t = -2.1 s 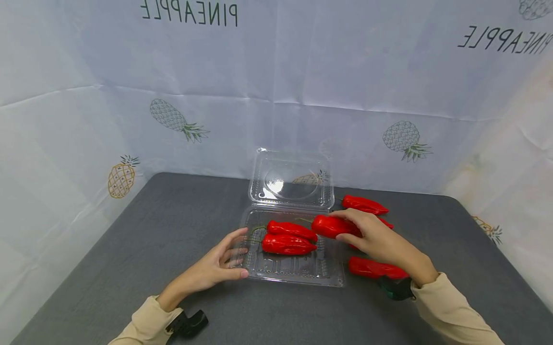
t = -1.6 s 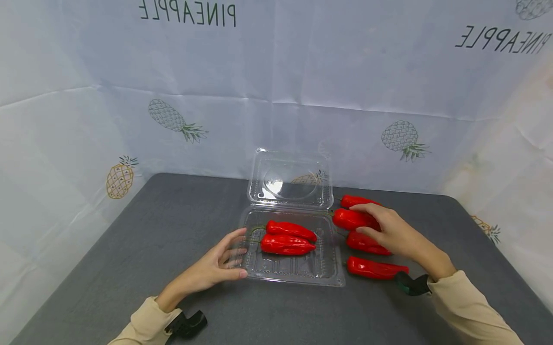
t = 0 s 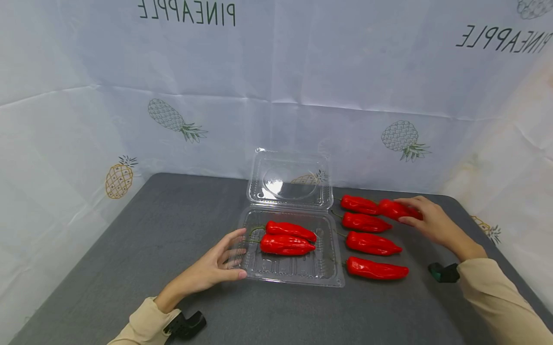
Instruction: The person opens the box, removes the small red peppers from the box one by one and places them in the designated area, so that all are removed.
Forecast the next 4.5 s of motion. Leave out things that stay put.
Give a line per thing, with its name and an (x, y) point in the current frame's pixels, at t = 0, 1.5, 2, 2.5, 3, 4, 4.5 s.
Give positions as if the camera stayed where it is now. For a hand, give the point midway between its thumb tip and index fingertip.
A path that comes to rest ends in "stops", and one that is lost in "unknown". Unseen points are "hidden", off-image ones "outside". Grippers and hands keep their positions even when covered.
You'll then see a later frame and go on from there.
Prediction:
red pepper: (400, 211) (416, 218) stops
right hand: (401, 214) (421, 220) (421, 216) (420, 215) (415, 214) (395, 213) (380, 214)

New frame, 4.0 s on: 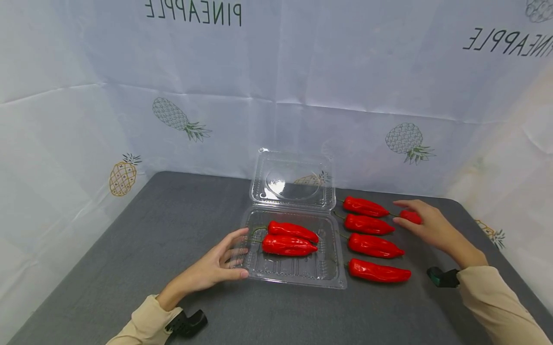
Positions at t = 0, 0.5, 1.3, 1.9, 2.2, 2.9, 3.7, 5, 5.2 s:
red pepper: (289, 246) (289, 246) (289, 246) (289, 246) (289, 246) (289, 246) (289, 246) (287, 257) (288, 254)
right hand: (398, 215) (383, 216) (358, 221) (337, 226) (325, 231) (302, 244) (288, 251) (283, 260) (285, 256)

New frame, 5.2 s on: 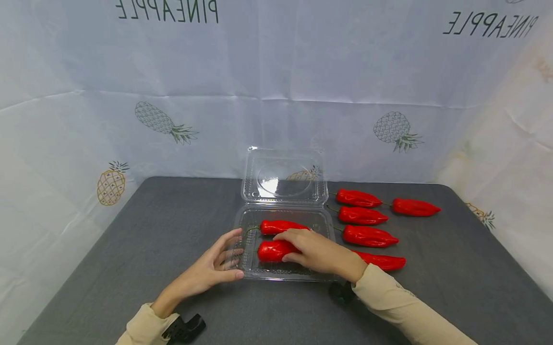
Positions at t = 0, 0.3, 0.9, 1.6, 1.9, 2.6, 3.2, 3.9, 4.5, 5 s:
red pepper: (282, 251) (285, 246) (293, 236) (306, 229) (315, 227) (338, 226) (360, 225) (382, 224) (399, 224) (409, 225)
right hand: (278, 254) (283, 248) (292, 240) (306, 233) (314, 229) (337, 228) (362, 229) (384, 228) (400, 228) (413, 229)

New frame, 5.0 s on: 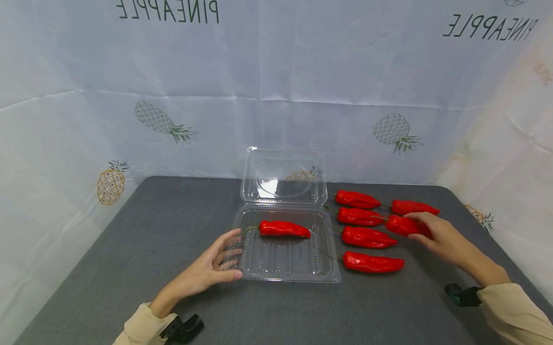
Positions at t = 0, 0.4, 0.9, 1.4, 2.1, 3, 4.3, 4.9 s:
red pepper: (408, 226) (416, 227) stops
right hand: (412, 231) (420, 230) (423, 229) (421, 230) (421, 228) (421, 226) (391, 220) (374, 220)

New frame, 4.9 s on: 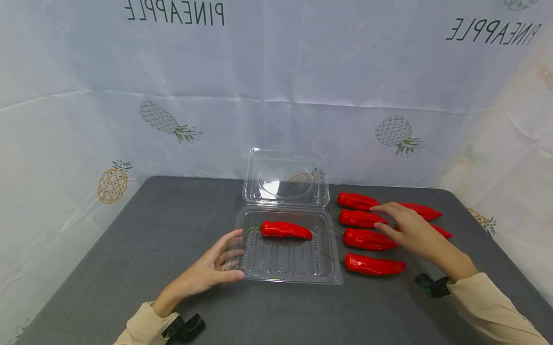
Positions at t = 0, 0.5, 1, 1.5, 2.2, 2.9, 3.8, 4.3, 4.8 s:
red pepper: (286, 229) (286, 229) (286, 229) (286, 229) (286, 229) (285, 230) (284, 235) (284, 241) (287, 248)
right hand: (376, 221) (357, 222) (338, 225) (322, 228) (301, 233) (288, 237) (285, 240) (283, 242) (282, 253)

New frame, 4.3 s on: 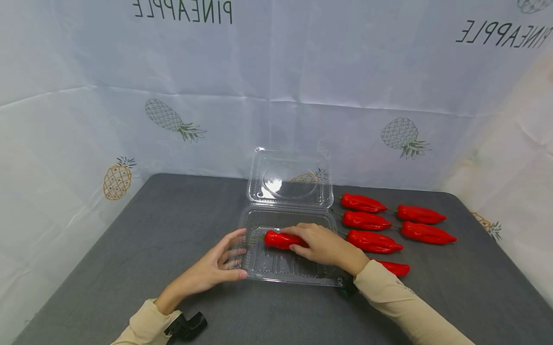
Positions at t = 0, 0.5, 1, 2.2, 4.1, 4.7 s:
red pepper: (288, 241) (290, 248) (291, 247) (312, 234) (394, 239) (414, 239)
right hand: (287, 242) (285, 254) (286, 251) (309, 239) (391, 244) (412, 243)

